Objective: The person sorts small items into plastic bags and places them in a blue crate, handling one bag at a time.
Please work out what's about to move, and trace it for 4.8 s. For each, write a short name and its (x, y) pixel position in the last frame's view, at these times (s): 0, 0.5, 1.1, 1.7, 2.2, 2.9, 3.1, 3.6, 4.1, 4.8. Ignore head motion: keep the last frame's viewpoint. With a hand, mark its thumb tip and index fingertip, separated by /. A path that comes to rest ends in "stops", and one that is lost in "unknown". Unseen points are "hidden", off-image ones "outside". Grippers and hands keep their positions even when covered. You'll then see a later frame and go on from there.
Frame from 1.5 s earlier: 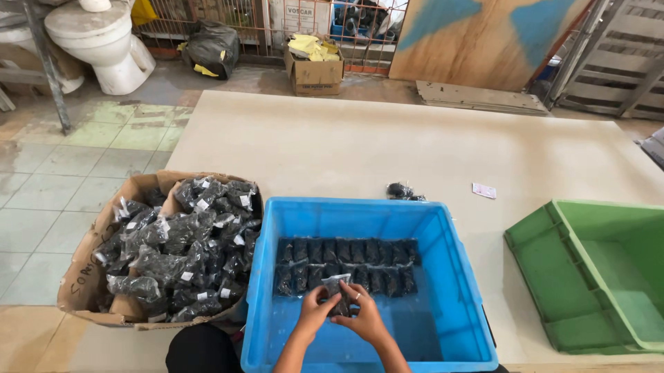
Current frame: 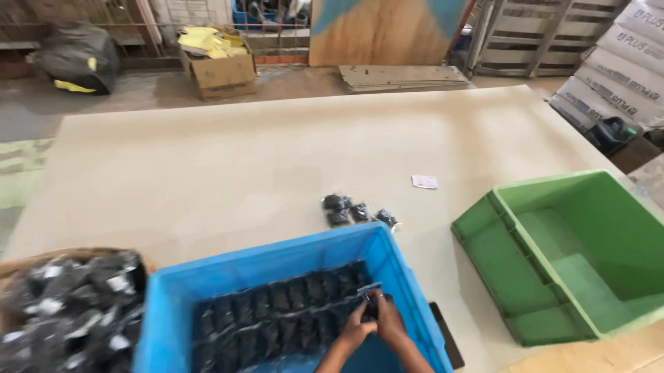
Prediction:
left hand: (384, 329)/(385, 300) (373, 332)/(368, 297) (366, 319)/(362, 304) (377, 310)/(375, 276) (365, 314)/(363, 286) outside/(327, 359) outside/(294, 362) outside outside outside
right hand: (370, 320)/(366, 297) (364, 313)/(363, 292) (362, 316)/(365, 302) (360, 311)/(362, 288) (366, 325)/(371, 300) (350, 319)/(358, 288) (323, 330)/(328, 292) outside/(239, 362) outside outside

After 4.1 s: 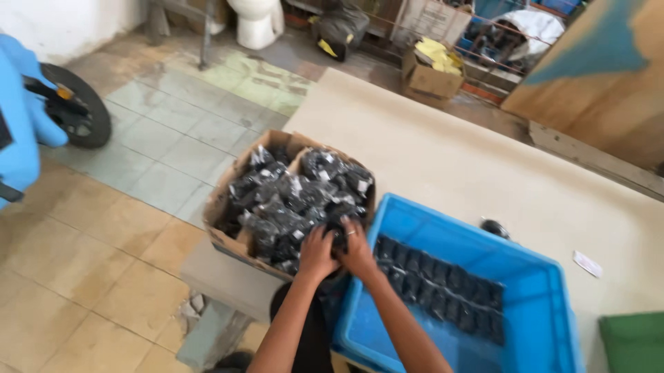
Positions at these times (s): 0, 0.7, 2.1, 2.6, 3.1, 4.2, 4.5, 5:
small plastic bag of black parts: hidden (303, 262) (445, 294) (436, 293) (438, 303) (425, 309) (424, 310) (423, 301)
left hand: (343, 263)/(337, 233) (299, 277)/(290, 274) (451, 282)/(449, 284) (446, 274)/(440, 280) (443, 290)/(445, 288) (428, 293)/(429, 296) (427, 294)/(429, 296) (425, 285)/(427, 286)
right hand: (333, 252)/(341, 213) (302, 275)/(309, 270) (458, 302)/(452, 289) (444, 283)/(443, 279) (456, 293)/(447, 289) outside/(394, 368) outside (416, 333)/(394, 345)

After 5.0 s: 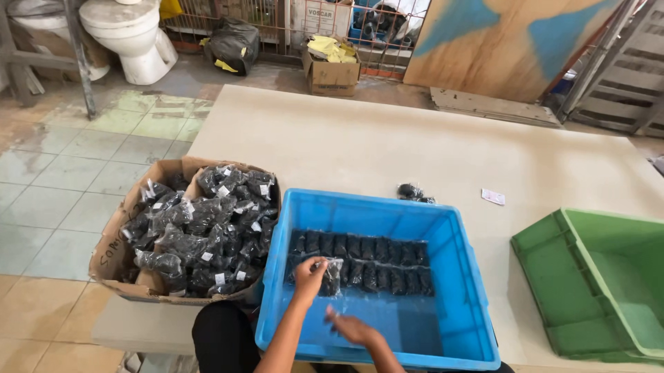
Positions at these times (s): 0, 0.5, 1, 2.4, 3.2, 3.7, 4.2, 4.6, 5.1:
small plastic bag of black parts: (331, 278) (332, 275) (342, 276) (341, 267) (338, 265) (337, 277) (341, 275) (341, 282) (335, 267)
left hand: (329, 263)/(332, 263) (335, 260)/(337, 261) (345, 256)/(345, 258) (347, 296)/(336, 283) (354, 274)/(340, 257) (336, 266)/(334, 257) (342, 272)/(344, 270) (344, 277)/(343, 273) (343, 270)/(345, 276)
right hand: (328, 309)/(321, 328) (342, 260)/(337, 253) (353, 255)/(348, 254) (338, 286)/(354, 258) (342, 300)/(342, 268) (333, 296)/(332, 276) (346, 295)/(344, 281) (343, 288)/(339, 287) (347, 289)/(346, 268)

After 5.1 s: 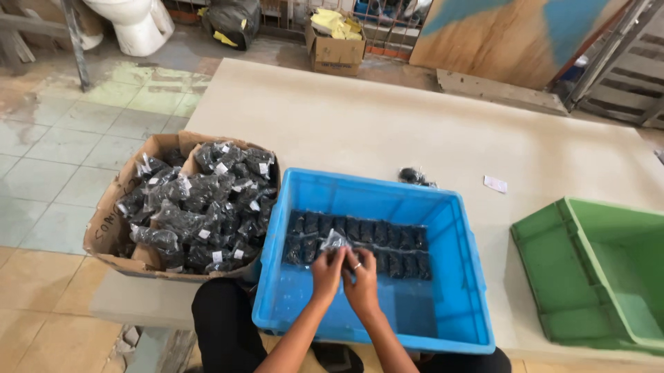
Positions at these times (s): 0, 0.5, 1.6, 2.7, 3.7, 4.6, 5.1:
small plastic bag of black parts: (336, 250) (333, 256) (326, 275) (287, 269) hidden hidden hidden
small plastic bag of black parts with white label: hidden hidden hidden hidden hidden (222, 242) (318, 243)
left hand: (345, 253)/(346, 258) (336, 252)/(340, 252) (322, 275)/(330, 269) (306, 262)/(292, 276) (248, 213)/(248, 199) (223, 240)/(217, 228) (307, 238)/(311, 240)
right hand: (348, 272)/(347, 251) (335, 277)/(340, 258) (326, 298)/(329, 256) (280, 305)/(285, 278) (244, 208)/(238, 194) (231, 247)/(231, 226) (308, 259)/(326, 227)

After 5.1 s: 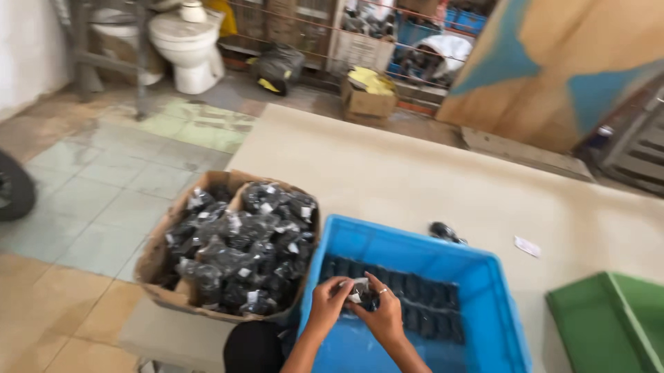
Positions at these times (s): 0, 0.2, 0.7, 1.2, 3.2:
small plastic bag of black parts with white label: (361, 293) (383, 305) (389, 304) (388, 307) (349, 316)
left hand: (352, 287)/(354, 290) (373, 294)/(375, 297) (398, 315)/(388, 301) (406, 324)/(389, 300) (361, 326)/(346, 309)
right hand: (349, 309)/(368, 278) (373, 327)/(383, 302) (399, 327)/(396, 313) (394, 334)/(398, 313) (392, 313)/(386, 309)

